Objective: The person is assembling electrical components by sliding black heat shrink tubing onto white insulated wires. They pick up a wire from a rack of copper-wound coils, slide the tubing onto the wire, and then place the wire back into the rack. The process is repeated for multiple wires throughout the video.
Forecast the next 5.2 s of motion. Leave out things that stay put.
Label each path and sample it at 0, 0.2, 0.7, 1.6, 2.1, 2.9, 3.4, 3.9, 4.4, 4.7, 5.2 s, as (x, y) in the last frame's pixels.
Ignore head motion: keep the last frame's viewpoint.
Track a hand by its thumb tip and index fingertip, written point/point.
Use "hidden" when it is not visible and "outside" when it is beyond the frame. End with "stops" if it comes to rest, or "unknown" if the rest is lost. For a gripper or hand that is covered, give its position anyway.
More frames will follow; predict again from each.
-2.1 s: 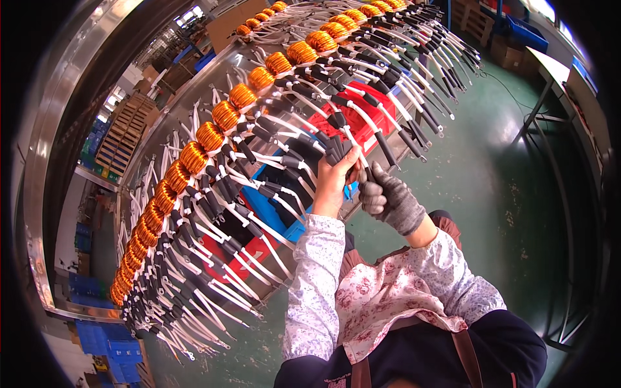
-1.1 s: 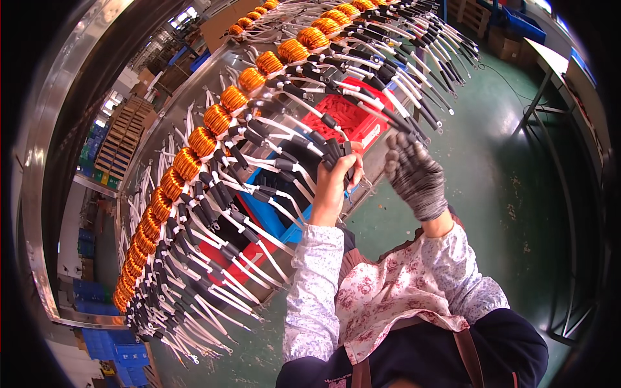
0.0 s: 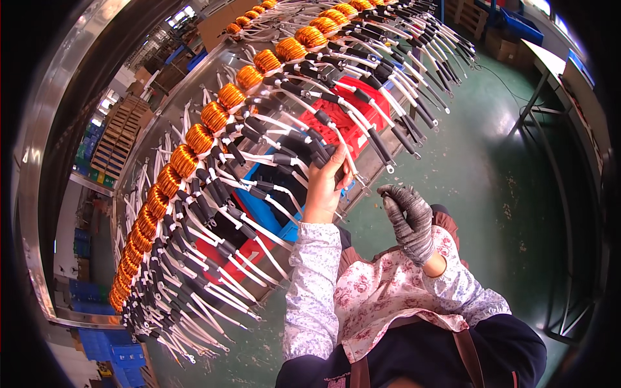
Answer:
bundle of black heat shrink tubes: (323, 156) (325, 153) (331, 154) (326, 158) (350, 178) (375, 204) (312, 179) (312, 169) (306, 166) (306, 170) (307, 173)
black heat shrink tube: (385, 192) (377, 187) (377, 164) (365, 174) (378, 155) (372, 160) stops
black heat shrink tube: hidden hidden hidden hidden hidden (383, 191) (378, 188) (373, 192) (364, 177) (358, 190) (358, 188)
white insulated wire with terminal: (343, 144) (343, 142) (342, 142) (340, 143) (353, 131) (349, 137) stops
left hand: (342, 147)/(351, 151) (346, 145)/(353, 149) (355, 148)/(356, 158) (349, 154)/(348, 159) (372, 176)/(371, 179) (394, 202)/(394, 206) (327, 169)/(333, 167) (328, 158)/(339, 161) (321, 156)/(334, 162) (320, 161)/(333, 166) (321, 162)/(334, 169)
right hand: (388, 201)/(383, 189) (378, 198)/(378, 184) (375, 164)/(375, 169) (374, 164)/(362, 186) (406, 168)/(385, 161) (400, 179)/(385, 172) (381, 193)/(374, 192) (368, 201)/(365, 191) (358, 188)/(356, 178) (351, 189)/(349, 193) (356, 183)/(358, 198)

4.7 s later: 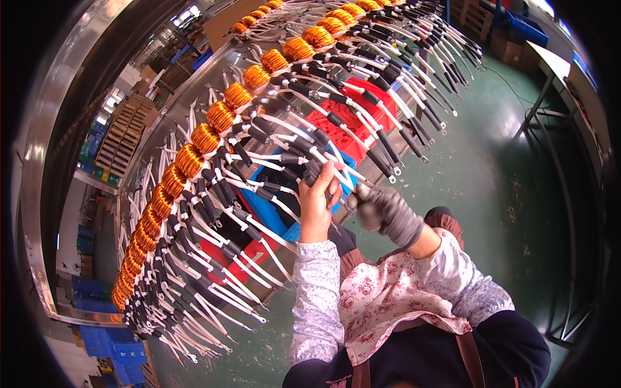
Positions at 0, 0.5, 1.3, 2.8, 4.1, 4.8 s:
bundle of black heat shrink tubes: (312, 172) (314, 174) (313, 177) (315, 186) (314, 176) (315, 177)
black heat shrink tube: (365, 192) (365, 190) (350, 187) (388, 193) (382, 213) (378, 207)
white insulated wire with terminal: (344, 172) (344, 169) (336, 171) (351, 172) (352, 184) (351, 183)
right hand: (358, 191)/(356, 195) (363, 185)/(365, 200) (362, 176)/(360, 195) (390, 194)/(373, 197) (391, 212)/(377, 219) (387, 203)/(371, 210)

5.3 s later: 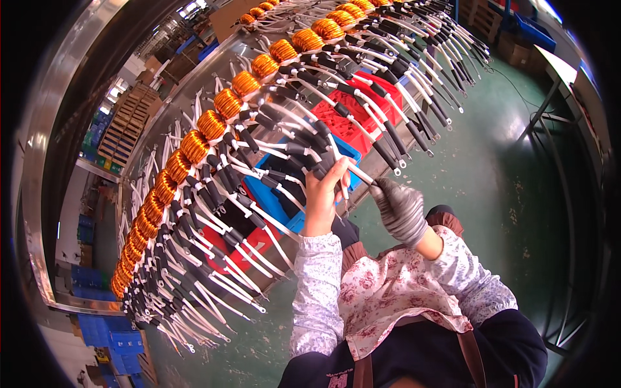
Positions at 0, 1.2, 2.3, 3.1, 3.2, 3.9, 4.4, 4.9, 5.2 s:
bundle of black heat shrink tubes: (322, 167) (337, 189) (337, 164) stops
black heat shrink tube: hidden (351, 177) (381, 206) (382, 208) (382, 208) (378, 208) (377, 210) (378, 186) (374, 188)
white insulated wire with terminal: (336, 153) (336, 153) (359, 150) (355, 150) (355, 151) (354, 151) (353, 151) stops
left hand: (343, 159)/(351, 164) (357, 186)/(347, 157) (359, 155)/(361, 148) (359, 157)/(361, 153) (359, 157)/(361, 153) (357, 158)/(360, 154) (357, 160)/(360, 155) (355, 163)/(356, 163) (356, 161)/(359, 160)
right hand: (373, 189)/(374, 188) (361, 188)/(365, 167) (390, 206)/(372, 211) (388, 208)/(372, 212) (386, 211)/(371, 212) (387, 210)/(370, 212) (386, 205)/(367, 216) (373, 185)/(370, 190) (381, 175)/(370, 190)

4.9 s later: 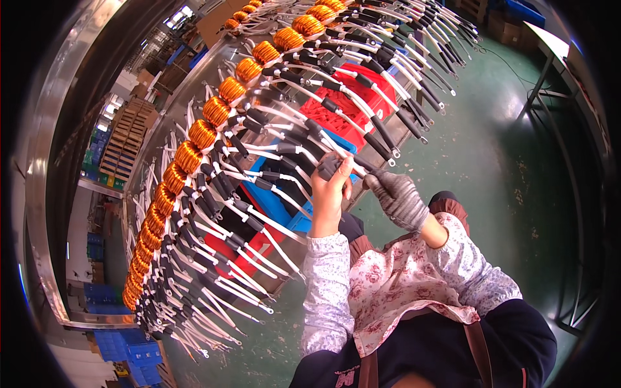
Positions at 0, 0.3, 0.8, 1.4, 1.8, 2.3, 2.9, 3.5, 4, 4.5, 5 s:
bundle of black heat shrink tubes: (329, 166) (328, 164) (326, 164) (299, 310) (306, 374) (325, 356) (314, 352) (325, 290) (353, 280) (361, 287) (362, 289)
black heat shrink tube: (374, 178) (369, 182) (359, 168) (365, 163) (359, 174) stops
black heat shrink tube: hidden hidden hidden hidden hidden hidden hidden (328, 280) (360, 275) (375, 281) (370, 202)
white insulated wire with terminal: (342, 152) (342, 150) (335, 144) (332, 149) stops
left hand: (348, 158)/(350, 158) (349, 156)/(352, 155) (342, 152)/(354, 154) (323, 325)/(333, 310) outside outside (340, 357)/(339, 336) (343, 286)/(326, 274) (369, 289)/(356, 266) (372, 284)/(371, 285) (366, 280)/(368, 279)
right hand: (369, 178)/(367, 184) (377, 167)/(366, 184) (367, 167)/(359, 182) (396, 147)/(381, 150) (414, 180)/(390, 187) (385, 203)/(367, 217) (355, 223)/(341, 239) (324, 304)/(315, 287) (349, 287)/(349, 270) (376, 295)/(372, 287) (373, 201)/(363, 207)

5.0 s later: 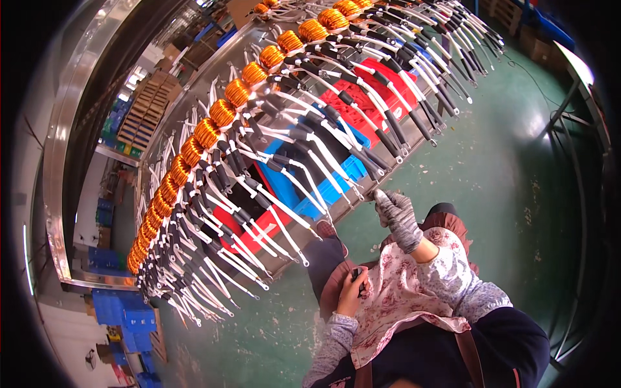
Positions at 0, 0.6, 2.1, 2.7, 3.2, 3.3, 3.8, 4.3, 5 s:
bundle of black heat shrink tubes: (358, 279) (363, 281) (366, 270) (369, 274) (367, 273) (367, 272) (357, 258) (362, 273) (366, 272)
black heat shrink tube: (376, 195) (364, 187) (355, 186) (341, 179) (341, 183) (338, 181) (342, 188) stops
black heat shrink tube: hidden hidden hidden hidden hidden hidden (358, 245) (368, 201) (369, 180)
white insulated wire with terminal: (325, 173) (325, 173) (332, 158) (326, 153) (323, 158) (322, 159) stops
white insulated wire with terminal: (333, 162) (333, 162) (333, 162) (333, 162) (333, 162) (333, 162) (333, 162) (333, 162) (339, 150)
left hand: (364, 271)/(366, 271) (370, 277)/(372, 277) (375, 267)/(377, 266) (371, 268)/(377, 265) (372, 268)/(375, 271) (371, 268)/(376, 272) (364, 256)/(368, 253) (370, 271)/(373, 270) (374, 270)/(377, 269)
right hand: (379, 193)/(368, 198) (373, 189)/(357, 191) (354, 188)/(349, 186) (356, 174)/(354, 198) (356, 175)/(352, 200) (355, 176)/(350, 201) (367, 243)/(361, 234) (377, 200)/(364, 203) (375, 175)/(360, 180)

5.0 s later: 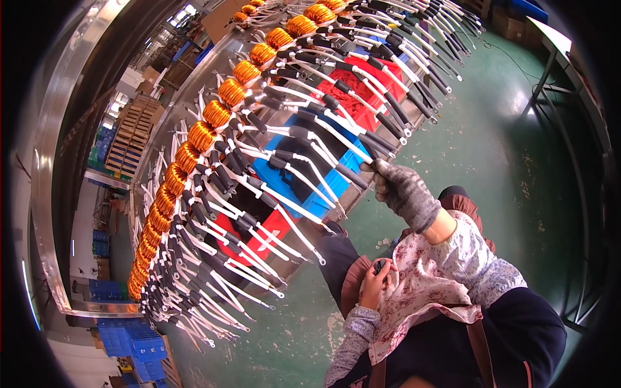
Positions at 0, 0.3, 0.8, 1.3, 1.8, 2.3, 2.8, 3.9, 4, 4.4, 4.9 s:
bundle of black heat shrink tubes: (379, 267) (379, 266) (381, 266) (382, 268) (373, 261) (370, 258) (373, 259) hidden hidden (373, 265) (328, 248)
black heat shrink tube: (376, 166) (377, 162) (373, 156) (363, 153) (361, 166) stops
black heat shrink tube: hidden hidden hidden hidden (376, 253) (377, 247) (371, 199) (364, 199) (362, 191) (368, 194) (353, 211)
left hand: (388, 263)/(390, 262) (388, 263)/(391, 261) (389, 263)/(391, 261) (384, 262)/(390, 257) (379, 260)/(384, 255) (380, 256)/(384, 257) (379, 253)/(386, 249) unknown
right hand: (380, 161)/(366, 170) (381, 157)/(371, 160) (378, 145)/(365, 162) (377, 143)/(374, 164) (388, 205)/(383, 210) (376, 233)/(370, 227) (379, 205)/(369, 203) (370, 199)/(361, 197) (363, 191)/(355, 189) (366, 181)/(360, 178) (356, 213)/(355, 206)

